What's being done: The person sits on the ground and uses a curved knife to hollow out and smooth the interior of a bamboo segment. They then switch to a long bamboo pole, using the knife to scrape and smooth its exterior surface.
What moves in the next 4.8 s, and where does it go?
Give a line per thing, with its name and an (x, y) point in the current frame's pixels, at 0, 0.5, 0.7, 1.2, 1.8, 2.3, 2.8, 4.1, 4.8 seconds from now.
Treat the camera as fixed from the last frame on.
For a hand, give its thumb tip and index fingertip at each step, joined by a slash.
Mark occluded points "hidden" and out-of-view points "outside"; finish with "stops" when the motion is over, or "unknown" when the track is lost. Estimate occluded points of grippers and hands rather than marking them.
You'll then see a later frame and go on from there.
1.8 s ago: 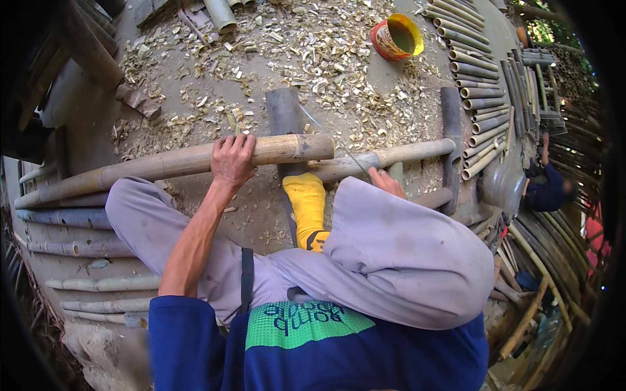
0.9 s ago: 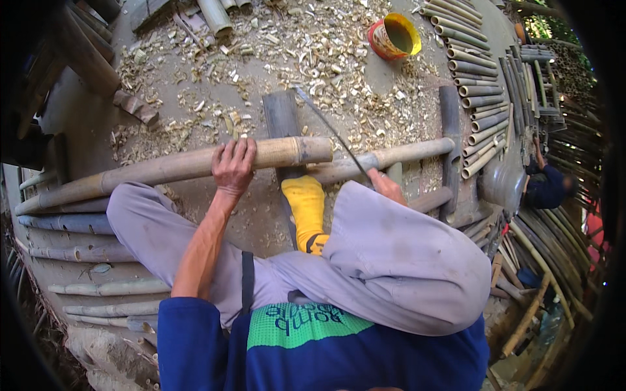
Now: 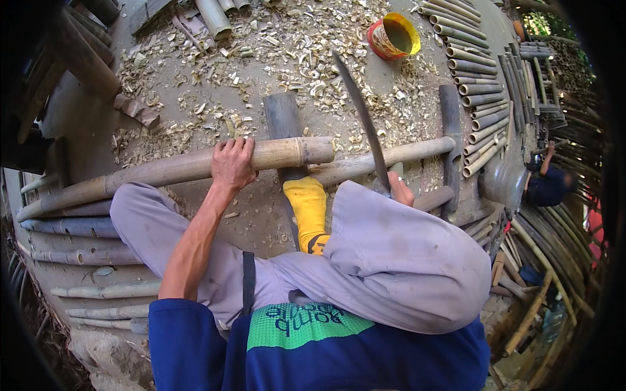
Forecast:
curved steel knife: (369, 127) (346, 153) (348, 134) (350, 155) (346, 137) (375, 135) (349, 151) (352, 141) (344, 149)
left hand: (247, 168)/(249, 142) (248, 165)/(251, 142) (249, 163)/(251, 141) (249, 158)/(252, 139) (246, 154)/(251, 141) (249, 173)/(250, 142) (250, 167)/(253, 142) (250, 169)/(252, 144) (249, 163)/(253, 145)

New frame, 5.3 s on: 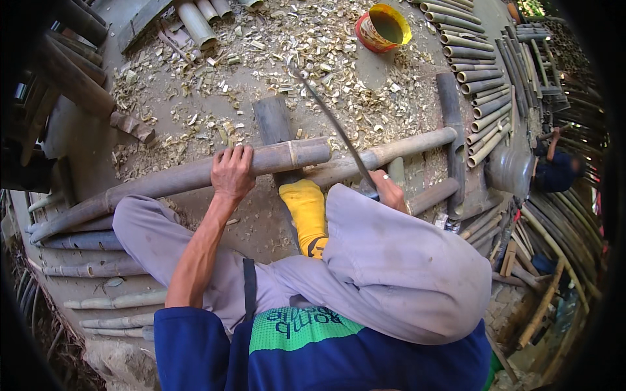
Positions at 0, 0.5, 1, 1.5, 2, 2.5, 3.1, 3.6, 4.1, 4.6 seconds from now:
long bamboo pole: (179, 178) (178, 178) (179, 176) (179, 175) (179, 179) (181, 177) (182, 176) (180, 177) (191, 176) (220, 165)
curved steel knife: (341, 133) (346, 155) (344, 147) (350, 129) (364, 140) (348, 151) (358, 138) (355, 150) (348, 142) (371, 154)
left hand: (245, 169)/(248, 151) (247, 167)/(250, 147) (248, 164)/(252, 145) (249, 178)/(246, 154) (247, 172)/(248, 152) (252, 170)/(254, 148) (250, 160)/(254, 144) (252, 158)/(255, 144) (228, 179)/(228, 152) (218, 178)/(217, 157)
right hand: (356, 192)/(365, 173) (356, 190)/(366, 174) (362, 185)/(368, 166) (359, 188)/(371, 168) (358, 190)/(371, 171) (361, 193)/(369, 178) (361, 195)/(374, 176) (370, 196)/(376, 180) (351, 179)/(352, 183) (364, 169)/(358, 172)

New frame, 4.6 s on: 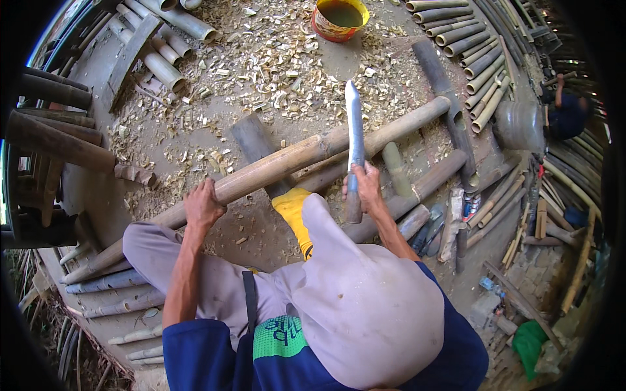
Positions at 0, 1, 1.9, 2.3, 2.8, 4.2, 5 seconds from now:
curved steel knife: (356, 147) (354, 139) (333, 144) (365, 133) (328, 146) (341, 145) (329, 145)
right hand: (353, 164)/(348, 168) (347, 159)/(345, 165) (341, 163)/(341, 170) (357, 153)/(354, 159) (335, 166)/(333, 171) (329, 173)/(329, 178) (326, 174)/(325, 178)

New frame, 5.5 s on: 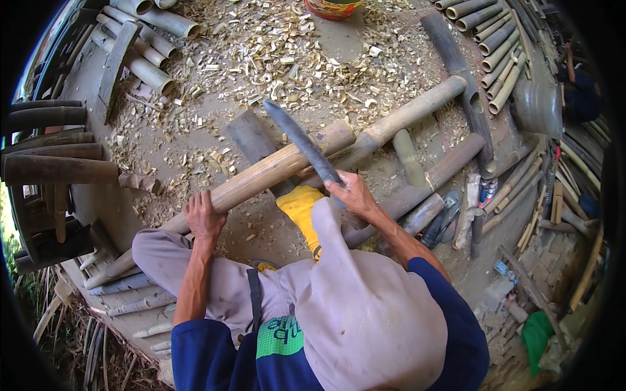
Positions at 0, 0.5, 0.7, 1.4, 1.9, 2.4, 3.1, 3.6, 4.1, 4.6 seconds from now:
long bamboo pole: (222, 198) (222, 193) (221, 194) (226, 193) (225, 184) (265, 170) (301, 149) (299, 149) (307, 147) (292, 157)
curved steel knife: (310, 152) (328, 142) (367, 130) (360, 137) (404, 139) (396, 141) (366, 135) (400, 128) (329, 142) (390, 131)
left hand: (220, 209)/(209, 192) (220, 210)/(210, 190) (220, 211)/(210, 191) (222, 211)/(211, 191) (313, 155)/(300, 117) (231, 210)/(213, 178) (246, 193)/(235, 171) (221, 207)/(210, 186) (218, 208)/(209, 188) (219, 211)/(207, 191)
right hand: (330, 175)/(333, 180) (336, 164)/(336, 170) (343, 159)/(340, 165) (348, 162)/(347, 167) (385, 167)/(385, 171) (380, 170)/(378, 174) (368, 153)/(367, 158) (384, 144)/(379, 145) (345, 167)/(341, 172) (384, 146)/(377, 152)

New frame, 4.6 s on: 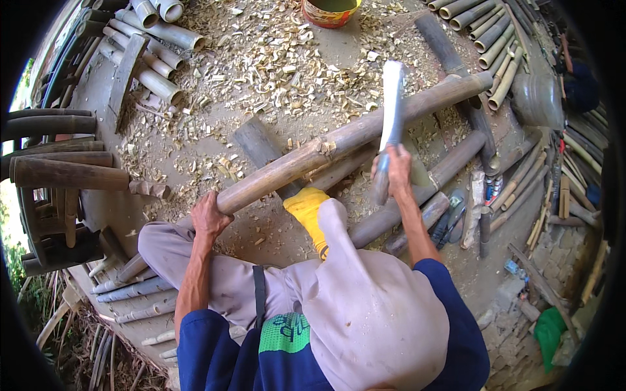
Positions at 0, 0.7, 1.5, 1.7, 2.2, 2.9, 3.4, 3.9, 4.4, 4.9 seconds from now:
long bamboo pole: (298, 162) (297, 161) (297, 162) (295, 161) (297, 158) (298, 158) (298, 156) (303, 156) (293, 147) (290, 152)
curved steel knife: (390, 132) (383, 136) (327, 152) (382, 132) (332, 149) (329, 152) (363, 139) (384, 150) (344, 147) (331, 140)
left hand: (228, 216)/(217, 197) (226, 217)/(215, 198) (223, 216)/(212, 197) (226, 216)/(215, 197) (224, 214)/(213, 193) (224, 215)/(212, 196) (227, 212)/(216, 192) (251, 207)/(240, 184) (238, 227)/(223, 211) (233, 226)/(219, 211)
right hand: (385, 147)/(379, 153) (378, 151)/(372, 158) (347, 171)/(344, 174) (373, 151)/(370, 161) (346, 166)/(344, 170) (342, 173)/(340, 180) (354, 162)/(359, 163) (369, 182)/(375, 182) (349, 182)/(355, 177) (339, 167)/(342, 164)

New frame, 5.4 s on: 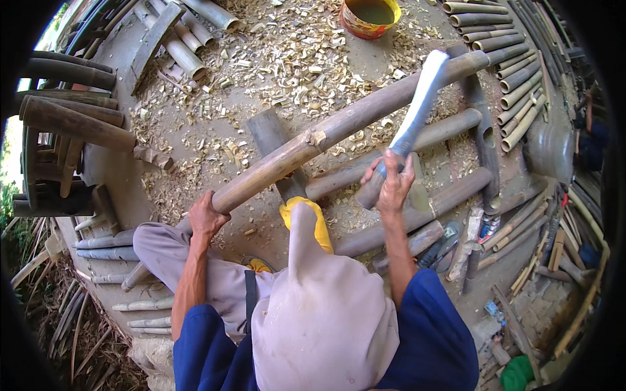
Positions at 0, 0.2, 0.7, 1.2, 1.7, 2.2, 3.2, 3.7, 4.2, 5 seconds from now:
curved steel knife: (408, 132) (330, 149) (398, 138) (325, 153) (368, 134) (425, 150) (405, 125) (352, 142) (342, 141) (393, 123)
left hand: (227, 213)/(216, 195) (227, 214)/(216, 195) (204, 231)/(195, 211) (201, 229)/(194, 211) (200, 232)/(193, 213) (202, 230)/(195, 211) (201, 234)/(193, 216) (201, 230)/(193, 212) (200, 233)/(192, 216) (200, 236)/(192, 216)
right hand: (368, 160)/(370, 157) (335, 176)/(340, 174) (348, 168)/(351, 165) (332, 181)/(336, 175) (359, 162)/(363, 158) (371, 158)/(379, 151) (376, 154)/(382, 144) (342, 176)/(351, 165) (336, 178)/(344, 165) (368, 158)/(379, 147)

